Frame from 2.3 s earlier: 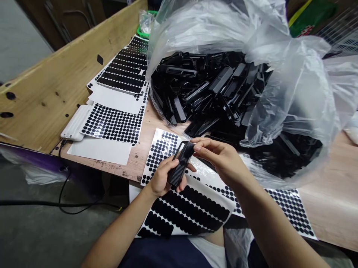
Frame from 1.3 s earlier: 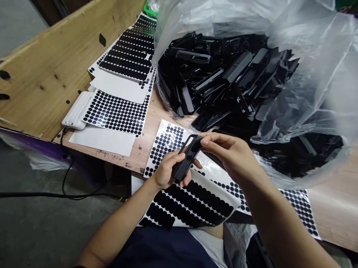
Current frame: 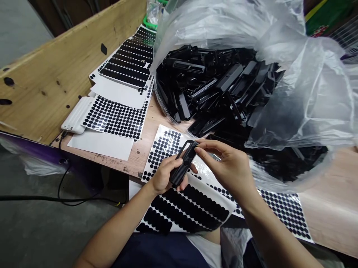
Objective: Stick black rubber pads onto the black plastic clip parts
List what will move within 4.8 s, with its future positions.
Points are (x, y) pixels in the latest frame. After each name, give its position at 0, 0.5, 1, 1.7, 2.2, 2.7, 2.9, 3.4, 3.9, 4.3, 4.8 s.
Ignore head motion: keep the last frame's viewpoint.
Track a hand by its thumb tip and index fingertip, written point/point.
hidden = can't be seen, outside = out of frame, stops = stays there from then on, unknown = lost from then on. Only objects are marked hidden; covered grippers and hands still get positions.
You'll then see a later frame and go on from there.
black plastic clip: (183, 162) (183, 163) (180, 156) (170, 145) (169, 145) (171, 148) (172, 148) (172, 149) (161, 141) (174, 145) (177, 149)
black plastic clip: hidden (211, 156) (212, 159) (178, 157) (180, 155) (183, 158) (183, 159) (184, 159) (170, 151) (181, 159) (183, 165)
oblong black rubber pad: hidden hidden hidden hidden hidden hidden hidden hidden hidden (204, 157) (194, 154)
left hand: (183, 157)/(192, 162) (182, 157)/(190, 165) (181, 152)/(189, 163) (173, 155)/(182, 159) (178, 151)/(183, 156) (182, 155)/(183, 157) (182, 155)/(183, 157) (182, 155)/(183, 156) (164, 143)/(173, 153) (176, 151)/(183, 163) (181, 157)/(184, 171)
right hand: (196, 148)/(195, 148) (193, 152)/(197, 133) (207, 159)/(210, 154) (185, 147)/(184, 150) (191, 145)/(193, 151) (186, 161)/(190, 163) (185, 160)/(189, 162) (181, 158)/(191, 160) (181, 163)/(179, 165) (206, 155)/(206, 157) (198, 149)/(199, 153)

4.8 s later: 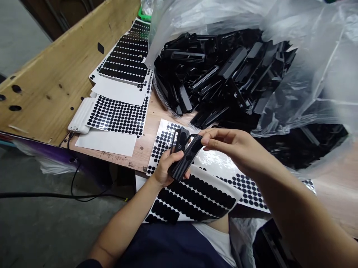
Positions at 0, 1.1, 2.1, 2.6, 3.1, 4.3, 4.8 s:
black plastic clip: (179, 141) (179, 141) (181, 141) (353, 209) hidden hidden hidden
black plastic clip: (186, 157) (185, 158) (186, 157) outside hidden hidden hidden
black plastic clip: hidden hidden hidden hidden hidden (193, 162) (242, 144)
sheet of oblong black rubber pads: (190, 197) (190, 197) (190, 197) (190, 197) (204, 177) (185, 198) (185, 198)
left hand: (183, 150)/(188, 163) (184, 150)/(187, 160) (185, 149)/(188, 159) (207, 166)/(208, 154) (209, 179)/(208, 166) unknown
right hand: (199, 140)/(201, 144) (196, 143)/(200, 142) (200, 139)/(198, 139) (332, 198)/(331, 199) (340, 162)/(328, 156) (200, 153)/(194, 149) (224, 140)/(230, 129)

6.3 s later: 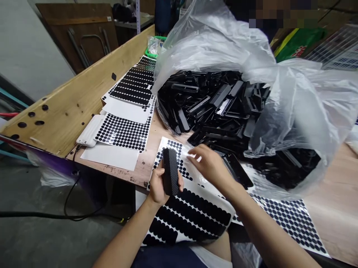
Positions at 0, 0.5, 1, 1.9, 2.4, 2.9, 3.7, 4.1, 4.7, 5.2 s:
black plastic clip: (170, 171) (174, 166) (176, 167) (176, 168) (175, 166) (162, 161) (185, 174) stops
left hand: (166, 164)/(176, 165) (171, 163)/(178, 162) (175, 164)/(180, 162) (174, 164)/(179, 161) (173, 163)/(178, 163) (157, 157)/(166, 167) (183, 169)/(187, 186) stops
right hand: (192, 152)/(190, 153) (182, 158)/(185, 161) (177, 166)/(183, 170) (174, 165)/(182, 168) (184, 156)/(191, 154) (176, 173)/(174, 175) (197, 160)/(198, 163) (195, 161)/(197, 162) stops

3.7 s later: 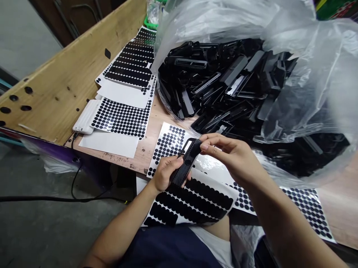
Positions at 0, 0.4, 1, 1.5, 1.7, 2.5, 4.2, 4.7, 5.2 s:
black plastic clip: (185, 162) (186, 162) (185, 161) (185, 162) (185, 162) (186, 163) hidden hidden (165, 133)
black plastic clip: (246, 158) (246, 158) (246, 158) (246, 158) (246, 158) (246, 158) hidden hidden (171, 148)
right hand: (199, 147)/(201, 149) (197, 148)/(199, 149) (195, 147)/(197, 148) (196, 148)/(197, 148) (197, 148)/(195, 148) (189, 151)/(191, 142) unknown

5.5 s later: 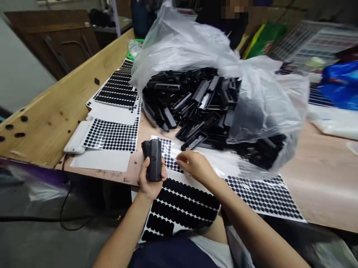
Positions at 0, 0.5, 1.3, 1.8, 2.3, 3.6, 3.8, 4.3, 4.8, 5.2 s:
black plastic clip: (147, 151) (153, 154) (156, 156) (156, 156) (145, 151) (179, 158) (177, 153) (175, 150) stops
black plastic clip: (155, 159) (163, 163) (167, 165) (167, 165) (154, 160) (197, 169) (191, 161) (186, 161) stops
sheet of oblong black rubber pads: (179, 208) (179, 208) (179, 208) (179, 208) (175, 209) (161, 196) stops
oblong black rubber pad: hidden hidden hidden hidden hidden hidden hidden (209, 175) (191, 150) (190, 150)
left hand: (151, 155)/(162, 159) (159, 159)/(169, 163) (165, 161)/(168, 163) (166, 161)/(167, 162) (148, 155)/(159, 159) (191, 167)/(186, 155) (193, 161)/(188, 152) (184, 155)/(185, 153) (182, 155)/(185, 157) (181, 156)/(186, 158)
right hand: (179, 160)/(177, 161) (174, 160)/(173, 162) (168, 163)/(172, 167) (165, 163)/(173, 165) (181, 194)/(181, 176) (191, 179)/(187, 169) (199, 171)/(198, 171) (209, 170)/(210, 174) (195, 146)/(195, 149) (193, 147)/(194, 150)

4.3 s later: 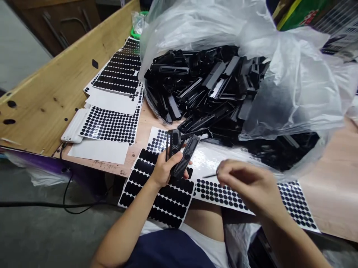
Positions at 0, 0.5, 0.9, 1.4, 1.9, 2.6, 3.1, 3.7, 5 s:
black plastic clip: (174, 144) (172, 145) (172, 145) (171, 146) (172, 146) (159, 141) (164, 143) stops
black plastic clip: (185, 157) (183, 159) (183, 159) (182, 159) (183, 159) (171, 147) (172, 152) (175, 154) (176, 143)
black plastic clip: hidden hidden hidden hidden hidden (210, 138) (203, 170) (189, 164) (181, 156)
oblong black rubber pad: (210, 176) (192, 146) (191, 146) (189, 146) (189, 146) hidden hidden hidden hidden
left hand: (183, 151)/(185, 148) (180, 151)/(185, 152) (180, 152)/(185, 153) (180, 151)/(186, 152) (181, 152)/(186, 153) (171, 145)/(175, 147) (174, 149)/(178, 154) (171, 148)/(180, 147) (174, 149)/(178, 150)
right hand: (211, 170)/(212, 175) (197, 142)/(196, 145) (194, 143)/(195, 146) (191, 144)/(195, 144) (194, 144)/(195, 140) (208, 139)/(209, 136) (203, 166)/(190, 141) (186, 148)/(178, 135) (200, 137)/(197, 137)

